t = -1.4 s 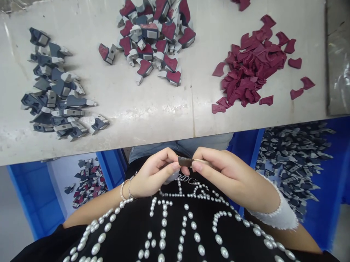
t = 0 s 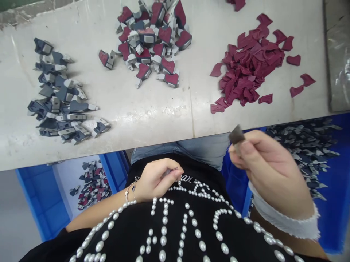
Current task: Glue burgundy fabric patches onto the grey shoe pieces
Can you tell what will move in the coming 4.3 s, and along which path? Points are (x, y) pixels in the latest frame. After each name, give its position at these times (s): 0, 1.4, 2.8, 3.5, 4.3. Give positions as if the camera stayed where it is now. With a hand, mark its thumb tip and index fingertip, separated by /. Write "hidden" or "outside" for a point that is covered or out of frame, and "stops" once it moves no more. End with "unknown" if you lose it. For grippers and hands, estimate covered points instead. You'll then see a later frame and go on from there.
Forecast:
small metal blade: (237, 136) (177, 163) hidden (185, 170) (177, 167)
left hand: (178, 172)/(180, 176) (181, 173)/(180, 165) (177, 167)/(171, 169) (179, 171)/(182, 172) (180, 172)/(192, 157)
right hand: (237, 139)/(233, 151) (183, 162)/(187, 173) unknown

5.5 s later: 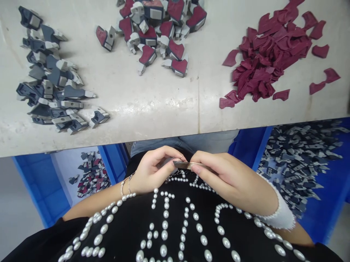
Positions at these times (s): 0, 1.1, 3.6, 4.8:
left hand: (177, 161)/(183, 161) (180, 166)/(189, 155) unknown

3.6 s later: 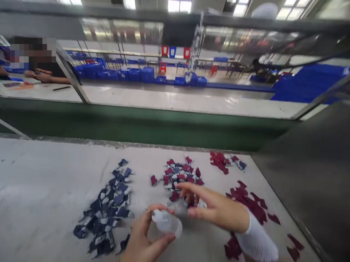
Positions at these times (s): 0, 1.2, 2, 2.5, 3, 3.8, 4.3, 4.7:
translucent glue bottle: hidden (228, 225) (233, 226) (227, 227) (227, 229) (228, 235) (228, 234) (231, 242)
grey shoe piece: hidden (131, 207) (194, 216) (193, 216) (193, 217) (193, 216) stops
right hand: (190, 217)/(177, 188) (228, 238)/(213, 213) (213, 223)/(218, 211) (204, 218)/(210, 211) (202, 219)/(208, 212) (201, 223)/(209, 216) (200, 223)/(210, 216) (204, 225)/(218, 227)

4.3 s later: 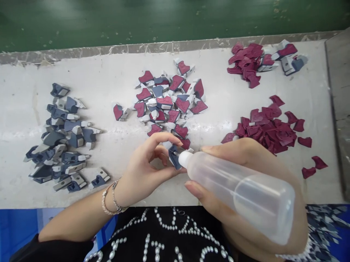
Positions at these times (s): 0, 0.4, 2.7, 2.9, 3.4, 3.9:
translucent glue bottle: (240, 191) (242, 201) (293, 184) (228, 144) (205, 138) (205, 138)
grey shoe piece: (175, 155) (176, 153) (167, 155) (169, 159) (175, 159) (174, 160)
left hand: (185, 167)/(180, 144) (178, 166)/(178, 143) (182, 172)/(167, 146) (181, 175)/(168, 152) (178, 169)/(176, 156) (177, 172)/(175, 157)
right hand: (182, 183)/(206, 171) (189, 185)/(223, 189) (244, 201)/(268, 149) (222, 155)/(233, 123) (239, 142)/(235, 130) (225, 143)/(228, 143)

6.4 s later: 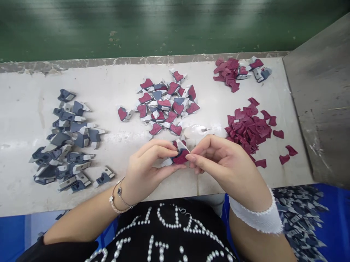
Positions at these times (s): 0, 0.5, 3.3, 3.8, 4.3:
grey shoe piece: (177, 154) (182, 156) hidden hidden (159, 172)
burgundy fabric patch: (181, 157) (182, 164) hidden hidden (160, 176)
right hand: (185, 159)/(194, 159) (188, 157)/(185, 160) unknown

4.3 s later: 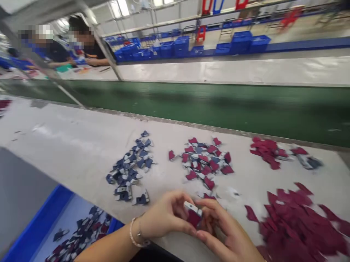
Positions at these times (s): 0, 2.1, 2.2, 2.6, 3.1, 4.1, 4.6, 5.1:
translucent glue bottle: (232, 195) hidden hidden hidden hidden (248, 227) (230, 215) (230, 216)
grey shoe piece: hidden (171, 192) (174, 194) (178, 189) (204, 194) (199, 207) (197, 205) (197, 204)
left hand: (203, 240)/(194, 211) (174, 196)/(177, 177) (176, 201)/(178, 177) (178, 169)/(182, 185) (208, 210)/(205, 186) (211, 225)/(199, 199) (209, 223)/(199, 200) (208, 220)/(198, 198)

